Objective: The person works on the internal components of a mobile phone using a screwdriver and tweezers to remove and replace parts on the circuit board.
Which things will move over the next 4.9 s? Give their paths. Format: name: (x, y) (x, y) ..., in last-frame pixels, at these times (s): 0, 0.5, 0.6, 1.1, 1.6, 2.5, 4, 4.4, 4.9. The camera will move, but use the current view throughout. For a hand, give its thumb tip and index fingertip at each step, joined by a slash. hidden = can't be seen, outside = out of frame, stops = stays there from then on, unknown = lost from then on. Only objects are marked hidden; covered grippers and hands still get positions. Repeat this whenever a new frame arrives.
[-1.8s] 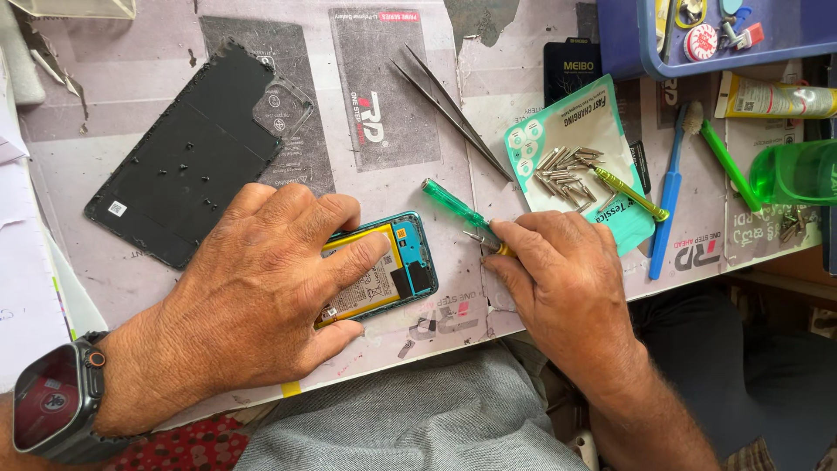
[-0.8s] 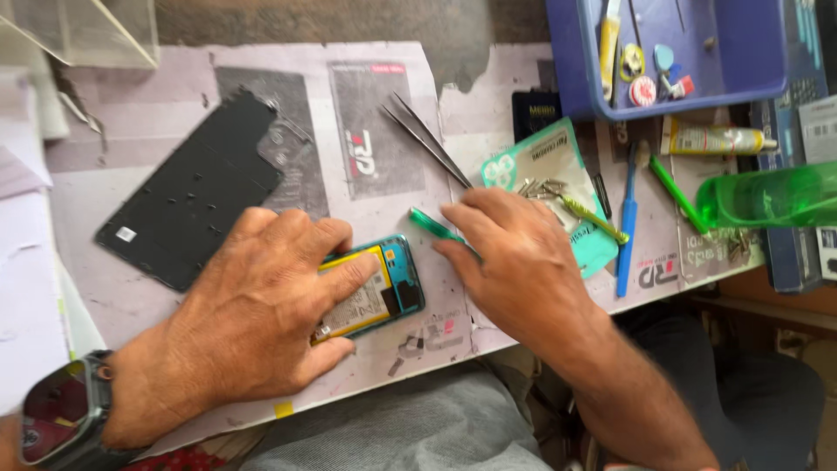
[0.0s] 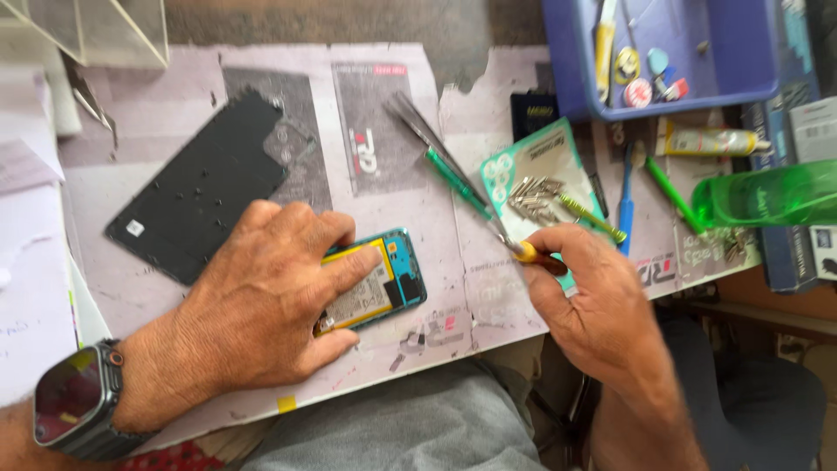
red and yellow screwdriver: (536, 256) (461, 235) (471, 234) (623, 199) (615, 219) (491, 286) (426, 304) (446, 310) (448, 308)
green screwdriver: (460, 187) (447, 195) (454, 200) (573, 165) (557, 173) stops
right hand: (529, 268)/(531, 244) (461, 236)/(469, 189) (468, 233)/(477, 188) (588, 195)/(602, 163) (596, 243)/(597, 204) (477, 296)/(548, 247) (456, 343)/(457, 317) (465, 342)/(473, 308) (456, 340)/(464, 317)

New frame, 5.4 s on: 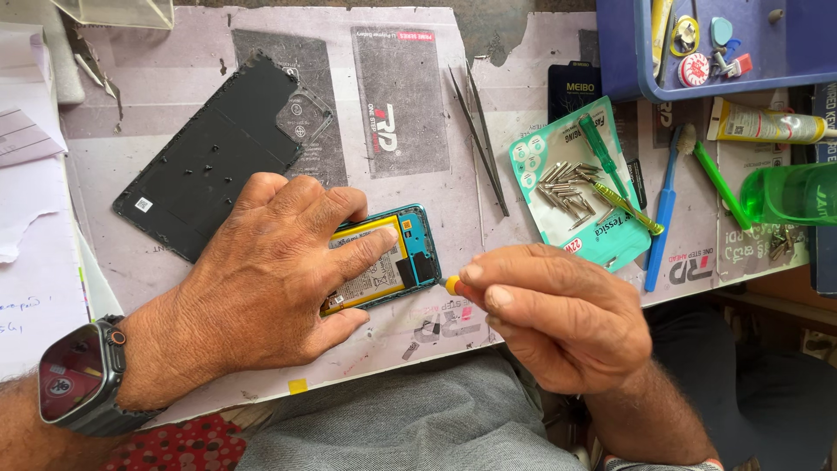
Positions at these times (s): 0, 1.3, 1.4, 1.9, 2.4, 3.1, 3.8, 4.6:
left hand: (364, 321)/(387, 241) (363, 318)/(383, 238) (362, 319)/(383, 239) (361, 316)/(385, 237) (358, 317)/(382, 235) (352, 330)/(376, 182) (356, 323)/(383, 176) (359, 328)/(387, 186)
right hand: (485, 319)/(494, 293) (475, 342)/(483, 314) (478, 334)/(484, 311) (471, 326)/(476, 309) (477, 322)/(481, 311) (465, 347)/(474, 323) (469, 337)/(484, 313) (477, 330)/(497, 309)

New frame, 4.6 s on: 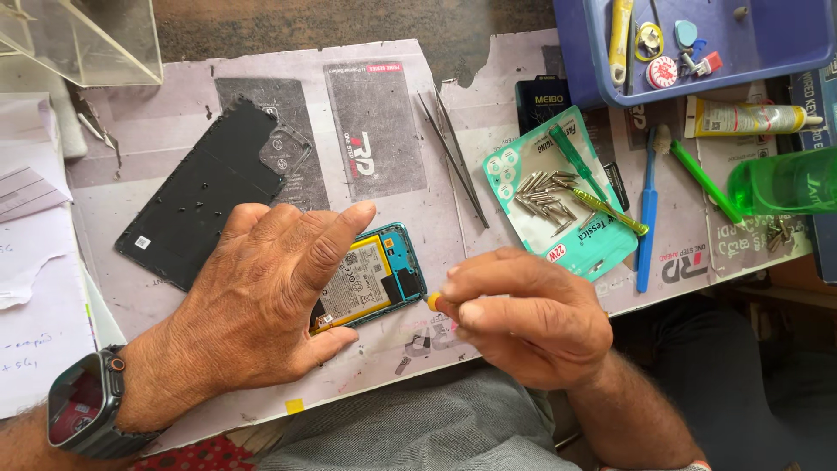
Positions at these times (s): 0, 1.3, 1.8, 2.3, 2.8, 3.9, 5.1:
red and yellow screwdriver: (443, 305) (432, 295) (462, 301) (475, 290) (459, 304) (509, 296) (475, 280)
metal tweezers: (452, 157) (452, 157) (452, 157) (452, 157) (452, 157) (452, 157) (501, 343)
left hand: (354, 342)/(362, 204) (352, 333)/(366, 237) (361, 340)/(371, 248) (363, 346)/(370, 251) (357, 346)/(369, 253) (399, 314)/(414, 276) (380, 333)/(394, 261)
right hand: (457, 333)/(466, 310) (440, 322)/(441, 303) (463, 324)/(482, 298) (482, 307)/(505, 285) (457, 342)/(487, 311) (501, 312)/(554, 281) (490, 356)/(484, 330)

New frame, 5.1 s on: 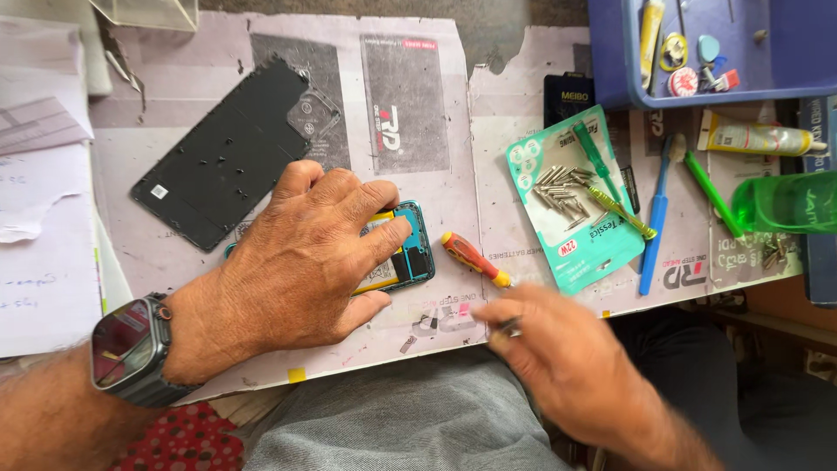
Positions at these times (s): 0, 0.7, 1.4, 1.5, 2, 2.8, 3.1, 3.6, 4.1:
red and yellow screwdriver: (480, 263) (480, 263) (480, 263) (480, 263) (480, 263) (480, 263) (480, 263) (459, 238) (476, 241)
metal tweezers: (505, 324) (459, 287) (453, 287) (458, 289) (459, 290) (520, 296) (497, 194) (523, 207) (500, 197)
right hand: (494, 335)/(491, 307) (472, 309)/(475, 278) (469, 303)/(469, 281) (471, 305)/(476, 279) (468, 305)/(475, 281) (492, 289)/(501, 260) (498, 215)/(515, 185) (478, 259)/(470, 230) (505, 222)/(518, 200)

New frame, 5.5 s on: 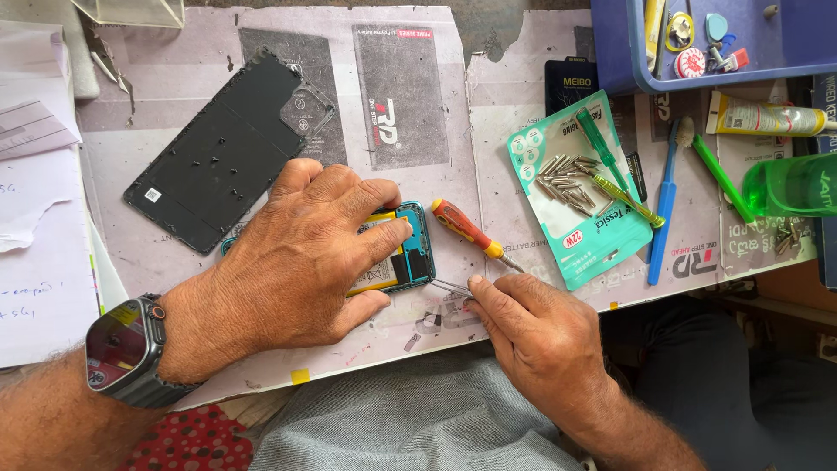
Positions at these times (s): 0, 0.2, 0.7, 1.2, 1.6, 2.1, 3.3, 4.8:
metal tweezers: (456, 289) (456, 289) (458, 291) (460, 289) (457, 289) (456, 290) (453, 285) (425, 278)
left hand: (381, 308)/(406, 232) (383, 309)/(407, 232) (385, 311)/(407, 238) (388, 305)/(406, 236) (383, 301)/(400, 235) (384, 303)/(398, 239) (392, 306)/(408, 235) (413, 285)/(409, 279)
right hand: (469, 307)/(472, 281) (468, 307)/(471, 281) (479, 313)/(477, 286) (491, 320)/(483, 290) (483, 308)/(475, 285) (465, 299)/(473, 293) (469, 297)/(475, 292) (466, 302)/(470, 299)

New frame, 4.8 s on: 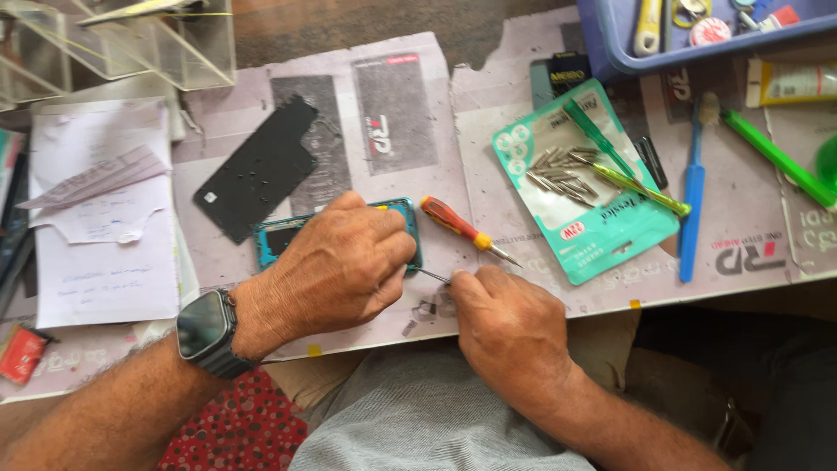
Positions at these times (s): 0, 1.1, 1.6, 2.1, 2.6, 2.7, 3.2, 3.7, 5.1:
green screwdriver: (596, 137) (596, 137) (596, 137) (596, 137) (596, 137) (596, 137) (571, 144) (502, 313) (421, 332)
metal tweezers: (437, 276) (455, 278) (436, 166) (441, 172) stops
opened teal phone: (340, 243) (340, 244) (314, 253) (311, 252) (325, 258) (327, 259) (343, 246) (330, 250) (345, 255)
left hand: (400, 273)/(392, 266) (266, 216)/(251, 188) (323, 298)/(331, 228) (312, 298)/(326, 227) (324, 304)/(337, 235) (328, 303)/(338, 237) (340, 293)/(351, 230) (336, 299)/(329, 236) (337, 326)/(336, 229)
right hand: (461, 295)/(461, 290) (459, 292)/(467, 274) (434, 193)/(443, 178) (443, 264)/(437, 228) (441, 252)/(443, 219) (452, 252)/(453, 228) (597, 161)/(597, 132) (450, 312)/(461, 296) (410, 302)/(414, 294)

